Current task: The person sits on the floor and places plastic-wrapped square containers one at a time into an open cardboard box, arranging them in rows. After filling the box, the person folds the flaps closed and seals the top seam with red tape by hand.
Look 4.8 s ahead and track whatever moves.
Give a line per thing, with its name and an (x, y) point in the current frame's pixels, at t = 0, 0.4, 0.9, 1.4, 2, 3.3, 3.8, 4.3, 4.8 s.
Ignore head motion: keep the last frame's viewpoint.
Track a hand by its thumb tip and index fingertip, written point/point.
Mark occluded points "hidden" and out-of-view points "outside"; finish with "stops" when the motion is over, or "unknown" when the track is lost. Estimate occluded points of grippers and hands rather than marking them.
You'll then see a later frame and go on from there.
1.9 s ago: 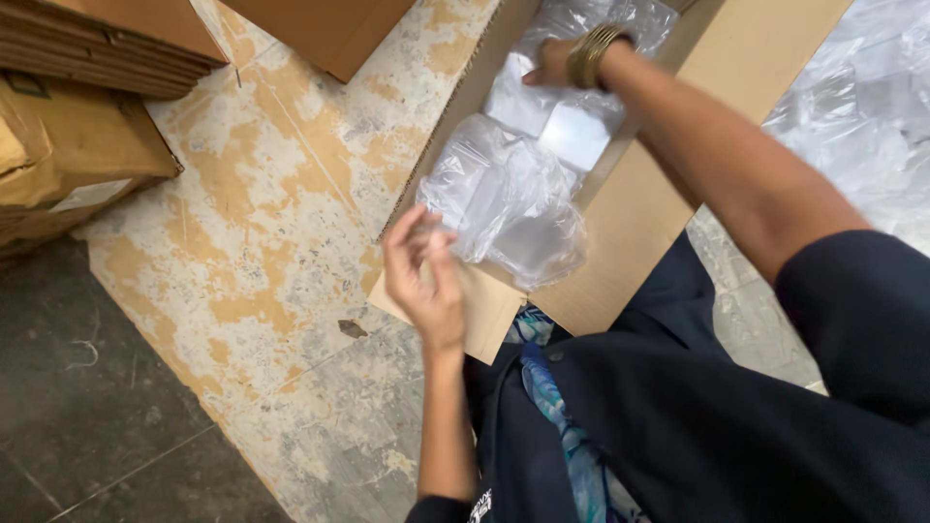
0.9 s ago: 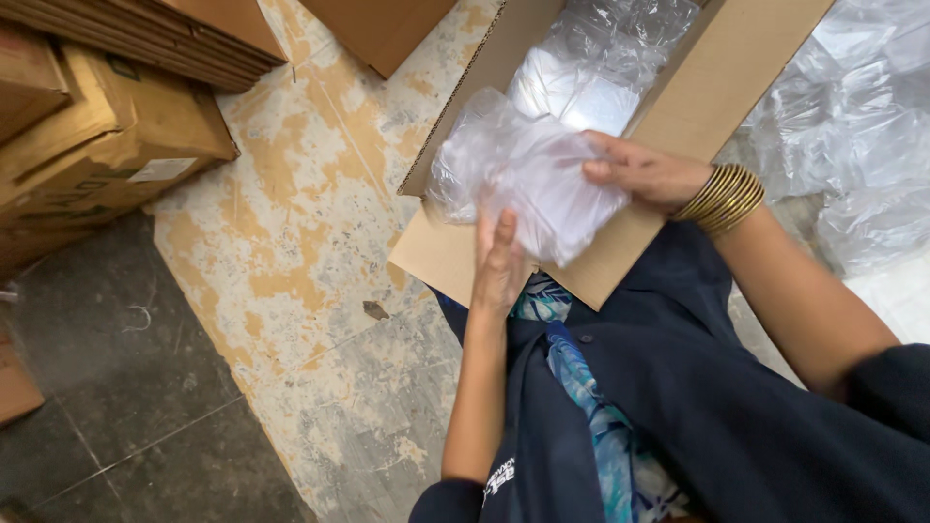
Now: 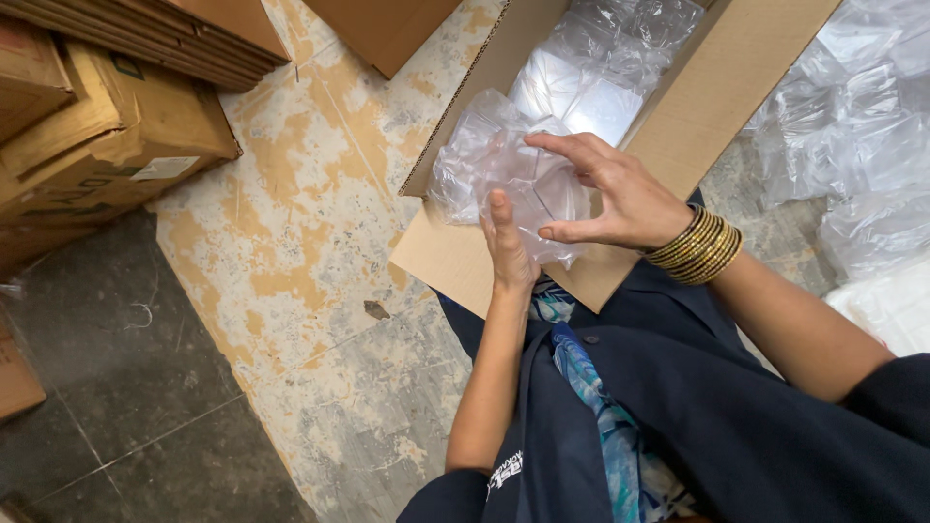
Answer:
plastic-wrapped square container: (535, 196) (504, 217) (511, 156) (509, 153) (520, 156) (542, 158) stops
plastic-wrapped square container: (462, 163) (462, 163) (462, 163) (462, 163) (462, 163) (462, 163) (470, 136) (452, 146) (476, 155)
plastic-wrapped square container: hidden hidden hidden hidden hidden hidden (587, 19) (517, 85) (518, 92)
left hand: (494, 198)/(499, 158) (467, 211)/(466, 169) (472, 142)/(466, 118) (467, 127)/(470, 104) (500, 129)/(484, 103) (410, 114)/(381, 100) (483, 142)/(434, 92) (515, 82)/(475, 65) (510, 164)/(454, 124)
right hand: (545, 236)/(529, 139) (509, 253)/(494, 162) (518, 183)/(504, 96) (517, 174)/(504, 90) (525, 170)/(512, 86) unknown

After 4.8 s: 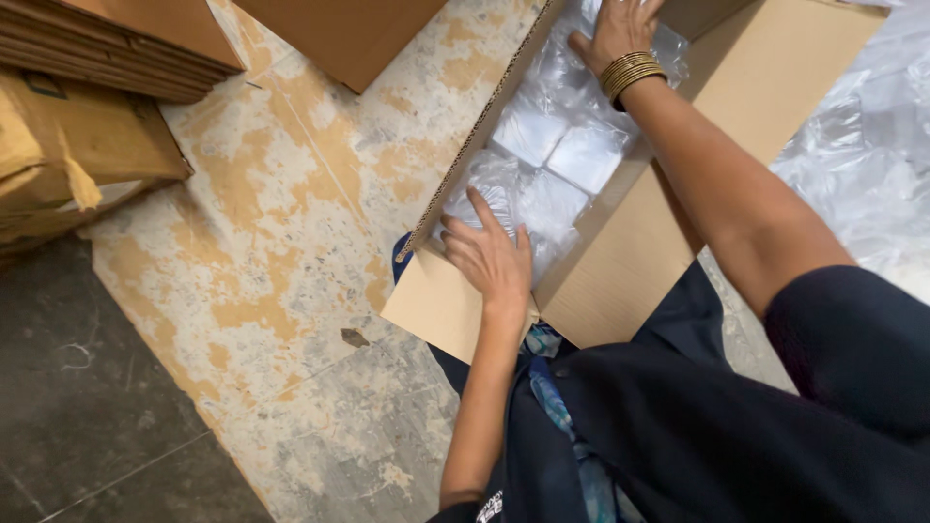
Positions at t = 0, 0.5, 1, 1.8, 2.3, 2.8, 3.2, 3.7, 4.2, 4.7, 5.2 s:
plastic-wrapped square container: (480, 203) (476, 229) stops
plastic-wrapped square container: (543, 173) (540, 175) (683, 35) hidden hidden hidden hidden (666, 50) stops
plastic-wrapped square container: hidden hidden hidden hidden hidden hidden hidden hidden hidden (814, 153) (766, 127)
left hand: (523, 228)/(465, 189) (502, 187)/(518, 168) (518, 233)/(502, 207) (490, 209)/(482, 170) (553, 145)/(545, 130) (526, 212)/(525, 164) (521, 222)/(514, 172) (523, 213)/(503, 167) (510, 236)/(486, 202) (514, 204)/(510, 160) (511, 214)/(509, 166)

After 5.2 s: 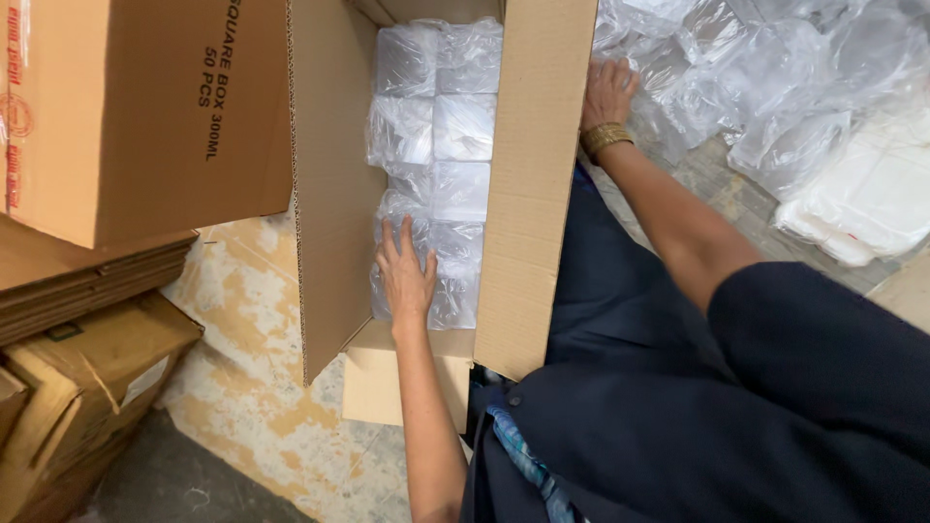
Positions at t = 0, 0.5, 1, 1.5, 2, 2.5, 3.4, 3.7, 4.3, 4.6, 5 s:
plastic-wrapped square container: (622, 61) (418, 164) (410, 176) (425, 174) (392, 184) (392, 184) hidden hidden hidden hidden hidden
clear square plastic container: hidden hidden hidden hidden hidden hidden (422, 210) (650, 143) (455, 222) (451, 230) (430, 218)
clear plastic bag: hidden hidden hidden hidden hidden hidden (693, 99) (791, 123) (734, 201) (688, 234) (682, 234)
left hand: (431, 255)/(405, 218) (453, 245)/(413, 215) (465, 254)/(413, 231) (466, 258)/(412, 236) (429, 261)/(395, 243) (424, 250)/(417, 233) (383, 206)/(327, 209) (585, 222)/(501, 162) (439, 236)/(398, 206) (433, 244)/(393, 216) (430, 250)/(383, 223)
right hand: (557, 75)/(590, 31) (454, 207)/(442, 92) (404, 216)/(370, 142) (408, 228)/(388, 156) (419, 244)/(406, 223) unknown

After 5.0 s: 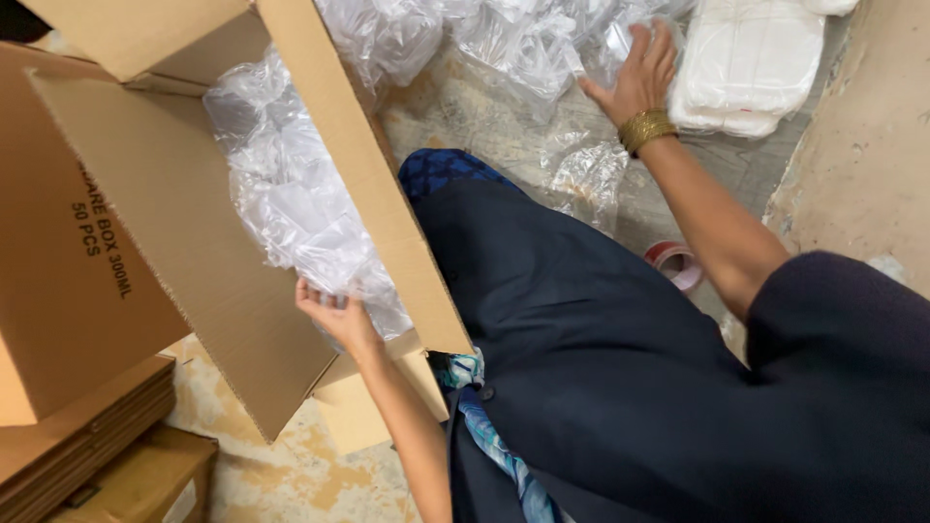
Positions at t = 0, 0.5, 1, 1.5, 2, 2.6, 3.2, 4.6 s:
clear square plastic container: (331, 259) (290, 275) stops
clear plastic bag: (584, 174) (602, 115) (560, 52) (359, 268) (324, 331) (338, 347) (343, 389) (359, 306)
left hand: (360, 284)/(305, 278) (322, 333)/(266, 327) (323, 345)/(292, 344) (324, 380)/(298, 379) (297, 324)/(284, 316) (309, 363)/(294, 339) (288, 392)/(323, 361) (319, 305)/(326, 305)
right hand: (580, 70)/(634, 15) (621, 88)/(614, 78) (542, 65)/outside (322, 275)/(267, 232) (292, 285)/(262, 258) (323, 296)/(338, 285) (348, 335)/(331, 321) (330, 216)/(325, 223)

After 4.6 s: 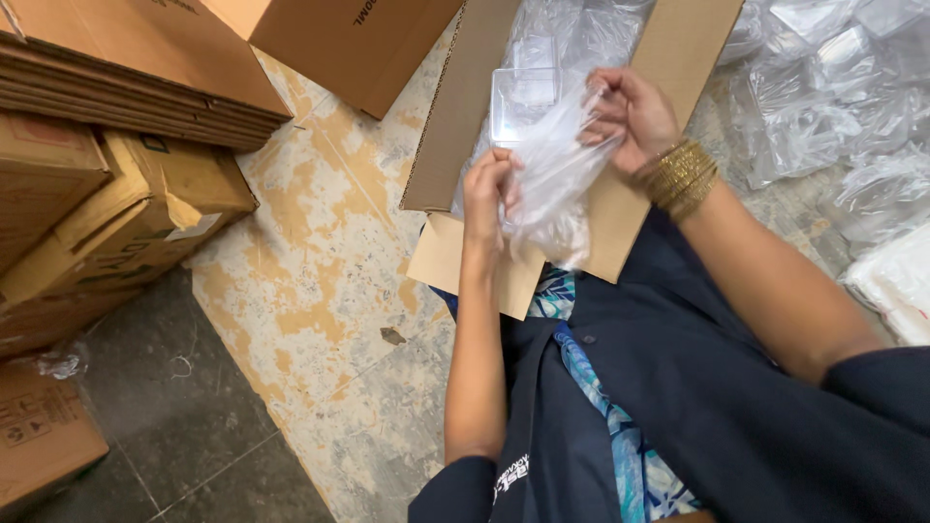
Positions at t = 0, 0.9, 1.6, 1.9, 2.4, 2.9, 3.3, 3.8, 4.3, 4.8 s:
clear square plastic container: (523, 102) (516, 164) (481, 203) (435, 185) (499, 197) (466, 166) (476, 163) (486, 158) (486, 161) (495, 166)
clear plastic bag: (552, 182) (526, 198) (488, 218) (440, 190) (512, 210) (471, 165) (479, 155) (489, 147) (489, 151) (498, 156)
left hand: (506, 159)/(510, 164) (475, 141)/(487, 123) (429, 160)/(442, 153) (399, 136)/(410, 140) (453, 171)/(456, 151) (495, 200)/(459, 159) (512, 187)/(488, 155) (517, 179)/(501, 153) (504, 182)/(506, 169) (510, 202)/(515, 173)
right hand: (583, 102)/(572, 105) (536, 129)/(515, 120) (511, 167)/(487, 172) (468, 179)/(436, 123) (524, 204)/(521, 170) (471, 175)/(482, 157) (528, 160)/(496, 130) (549, 117)/(539, 68) (553, 201)/(553, 185) (553, 210)/(559, 188)

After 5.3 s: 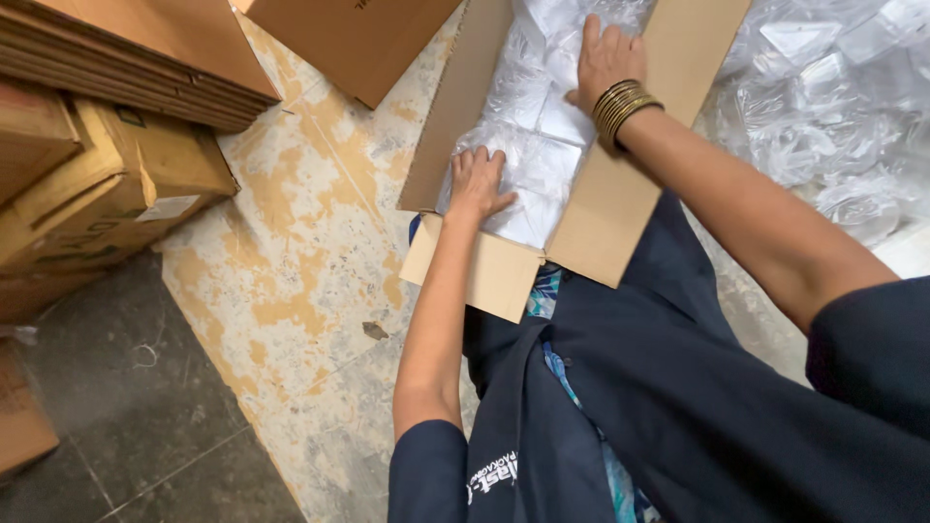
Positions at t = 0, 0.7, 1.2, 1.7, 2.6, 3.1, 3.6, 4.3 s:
clear square plastic container: (482, 163) hidden hidden hidden hidden (479, 181) stops
plastic-wrapped square container: (535, 196) (524, 152) (508, 129) (502, 131) (485, 128) (528, 212) stops
left hand: (516, 192)/(505, 153) (509, 159)/(502, 111) (465, 154)/(490, 115) (498, 163)/(480, 119) (486, 164)/(475, 127) (456, 182)/(450, 166) (533, 219)/(502, 170) (503, 215)/(464, 171)
right hand: (563, 94)/(585, 19) (527, 178)/(520, 98) (540, 98)/(536, 54) (547, 110)/(544, 82) (527, 191)/(514, 96) (534, 240)/(517, 169) unknown

